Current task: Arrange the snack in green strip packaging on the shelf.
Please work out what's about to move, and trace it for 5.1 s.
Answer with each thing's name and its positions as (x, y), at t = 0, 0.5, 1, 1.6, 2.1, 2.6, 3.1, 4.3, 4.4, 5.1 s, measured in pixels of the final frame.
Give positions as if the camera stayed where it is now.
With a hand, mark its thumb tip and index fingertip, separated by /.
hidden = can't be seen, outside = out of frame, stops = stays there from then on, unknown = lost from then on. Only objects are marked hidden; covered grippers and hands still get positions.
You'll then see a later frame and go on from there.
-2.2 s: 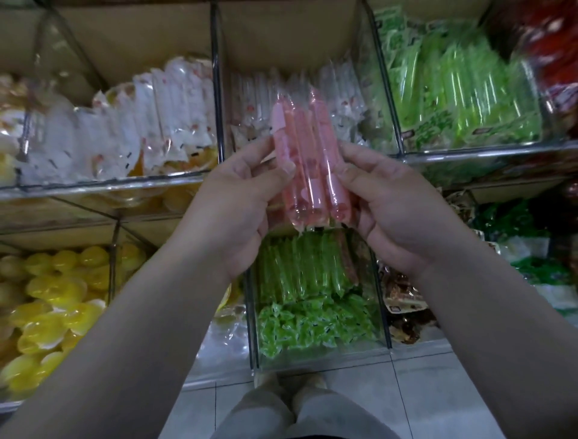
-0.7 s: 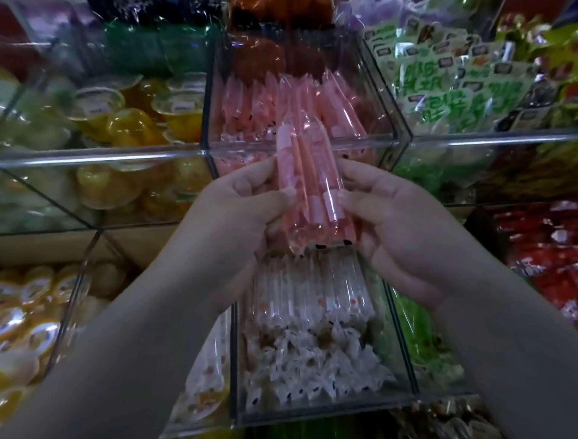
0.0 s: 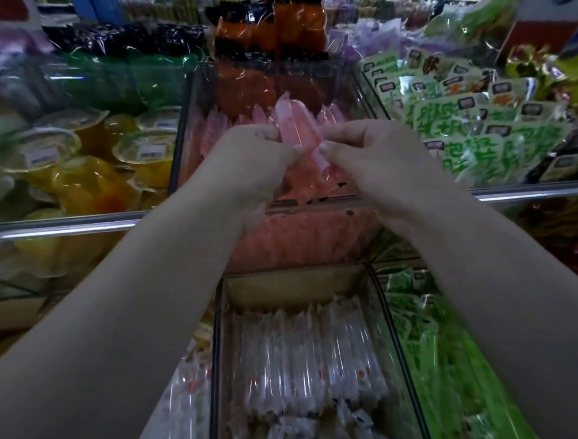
left hand: (301, 151)/(314, 148) (288, 144)/(295, 134) (287, 156)/(303, 119) (284, 166)/(300, 148) (266, 186)/(290, 148) outside/(275, 373) outside outside outside outside
right hand: (316, 144)/(310, 135) (286, 141)/(304, 133) (297, 155)/(306, 145) (314, 155)/(316, 160) (340, 192)/(315, 163) outside/(343, 368) outside outside outside outside

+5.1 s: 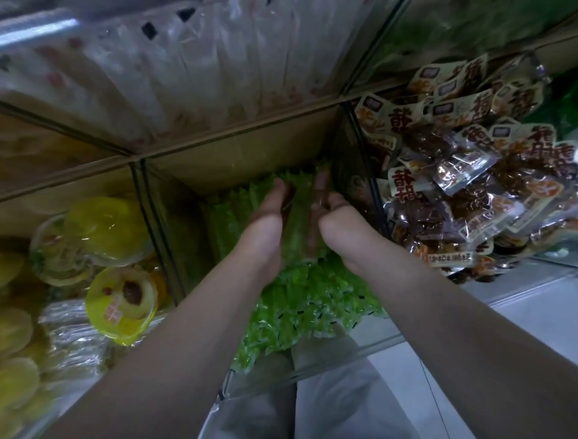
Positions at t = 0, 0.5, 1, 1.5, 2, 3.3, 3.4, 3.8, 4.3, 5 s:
single pink jelly stick: (317, 213) (315, 227) (287, 227) (191, 205) hidden hidden hidden hidden hidden hidden
left hand: (283, 178)/(304, 189) (296, 206)/(299, 195) (260, 206)/(290, 180) (183, 212)/(229, 58) unknown
right hand: (310, 207)/(314, 191) (304, 214)/(300, 208) (300, 203)/(269, 204) (195, 180)/(136, 124) unknown

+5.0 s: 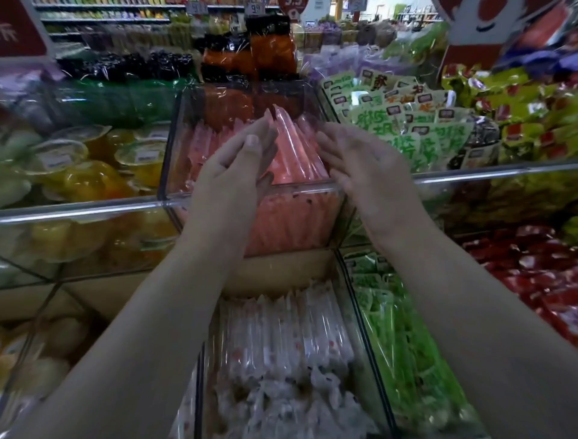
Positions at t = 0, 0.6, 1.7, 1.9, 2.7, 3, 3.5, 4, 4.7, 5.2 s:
green jelly stick: hidden hidden (407, 360) (406, 360) (423, 421) outside outside outside outside hidden
left hand: (253, 140)/(269, 122) (356, 255)/(365, 233) (400, 310)/(418, 318) (398, 312)/(418, 328) (405, 367)/(410, 341) outside/(391, 401) outside outside outside outside
right hand: (331, 129)/(318, 126) (428, 255)/(410, 256) (394, 323)/(389, 302) (399, 329)/(390, 303) (404, 382)/(399, 322) outside/(371, 376) outside outside outside outside

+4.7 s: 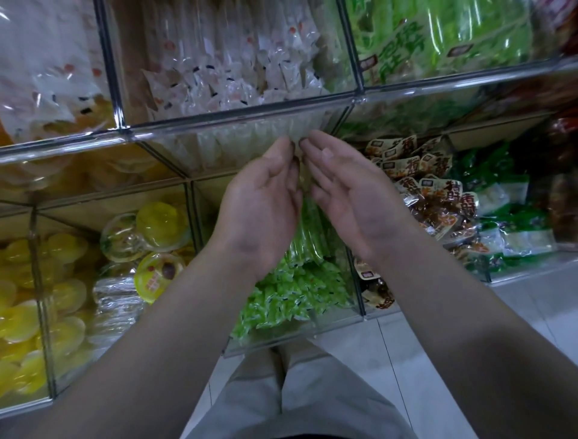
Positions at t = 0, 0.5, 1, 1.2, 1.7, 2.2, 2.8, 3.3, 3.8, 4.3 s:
green jelly stick: hidden hidden hidden hidden outside outside outside (330, 162) (290, 219) (284, 237)
left hand: (280, 154)/(295, 135) (356, 78)/(363, 55) outside outside outside outside outside (325, 154)/(330, 132) (287, 214)/(286, 206) (276, 220)/(269, 207)
right hand: (317, 161)/(304, 137) (398, 72)/(372, 52) outside outside (400, 4)/outside outside outside (338, 139)/(311, 136) (294, 219)/(291, 213) (292, 223)/(288, 216)

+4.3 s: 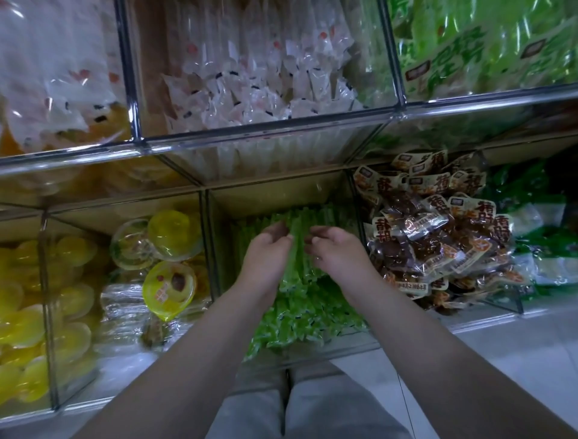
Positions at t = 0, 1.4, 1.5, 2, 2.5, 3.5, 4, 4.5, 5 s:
green jelly stick: hidden hidden hidden (503, 7) (504, 17) outside (392, 108) (324, 201) (292, 237)
left hand: (293, 235)/(286, 221) outside outside outside outside outside (385, 95)/(393, 96) (325, 200)/(325, 196) (290, 233)/(296, 223)
right hand: (310, 239)/(306, 231) outside outside (510, 8)/outside outside outside (379, 103)/(378, 106) (320, 200)/(316, 198) (289, 233)/(288, 230)

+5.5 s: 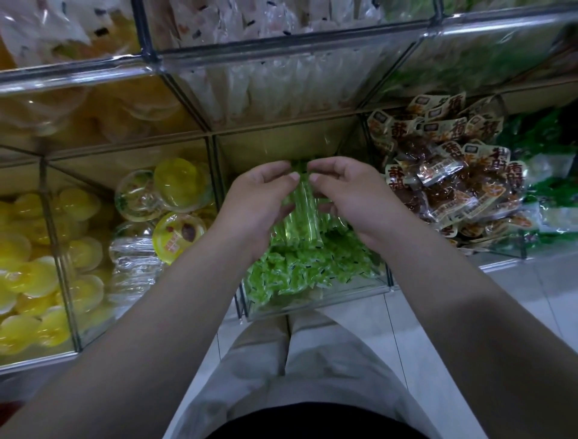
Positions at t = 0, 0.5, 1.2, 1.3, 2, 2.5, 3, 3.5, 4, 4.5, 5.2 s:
green jelly stick: hidden hidden hidden hidden hidden outside outside outside outside (451, 40) (334, 174)
left hand: (296, 175)/(289, 164) (291, 145)/(298, 131) (388, 48)/(407, 23) (432, 18)/outside outside outside outside outside outside (473, 17)/(478, 19) (335, 169)/(333, 169)
right hand: (309, 174)/(305, 163) (327, 152)/(320, 147) (420, 78)/(408, 68) (452, 54)/(443, 43) outside outside outside outside outside (450, 28)/(453, 4) (333, 168)/(337, 153)

